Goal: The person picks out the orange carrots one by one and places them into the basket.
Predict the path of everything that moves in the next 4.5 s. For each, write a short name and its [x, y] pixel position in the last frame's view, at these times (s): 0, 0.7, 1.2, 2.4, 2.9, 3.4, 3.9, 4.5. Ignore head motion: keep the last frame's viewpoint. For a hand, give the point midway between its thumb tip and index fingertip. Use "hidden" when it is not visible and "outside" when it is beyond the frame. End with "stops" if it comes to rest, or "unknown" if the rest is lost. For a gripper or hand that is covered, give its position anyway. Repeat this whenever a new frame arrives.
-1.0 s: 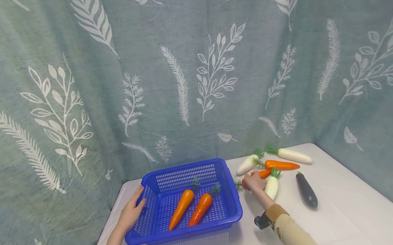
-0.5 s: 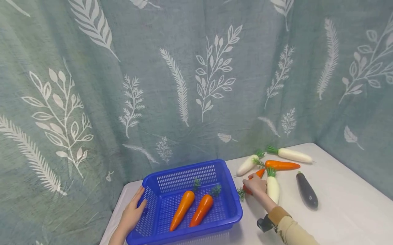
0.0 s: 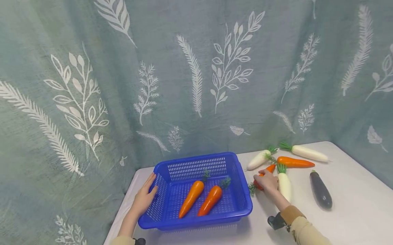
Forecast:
orange carrot with green top: [264, 177] [262, 174] [261, 171] [255, 159] [242, 167] [228, 171] [222, 183] [222, 196]
right hand: [247, 174] [249, 169] [247, 167] [244, 153] [232, 159] [218, 167] [211, 179] [210, 194]

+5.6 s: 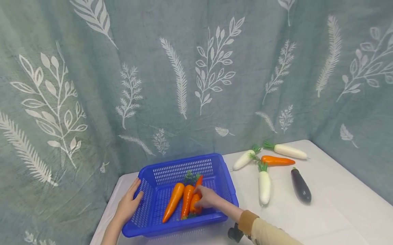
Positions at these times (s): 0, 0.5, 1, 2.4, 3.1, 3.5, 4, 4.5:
right hand: [187, 197] [189, 195] [189, 199] [190, 192] [197, 181] [211, 173] [241, 161] [265, 160]

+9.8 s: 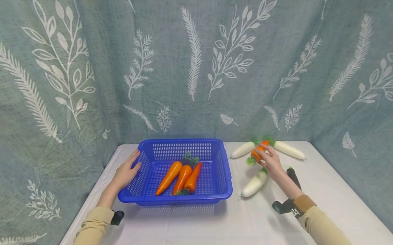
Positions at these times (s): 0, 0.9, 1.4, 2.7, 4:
orange carrot with green top: [260, 150] [234, 153] [217, 154] [202, 171] [203, 178]
right hand: [249, 146] [225, 149] [208, 151] [190, 168] [193, 174]

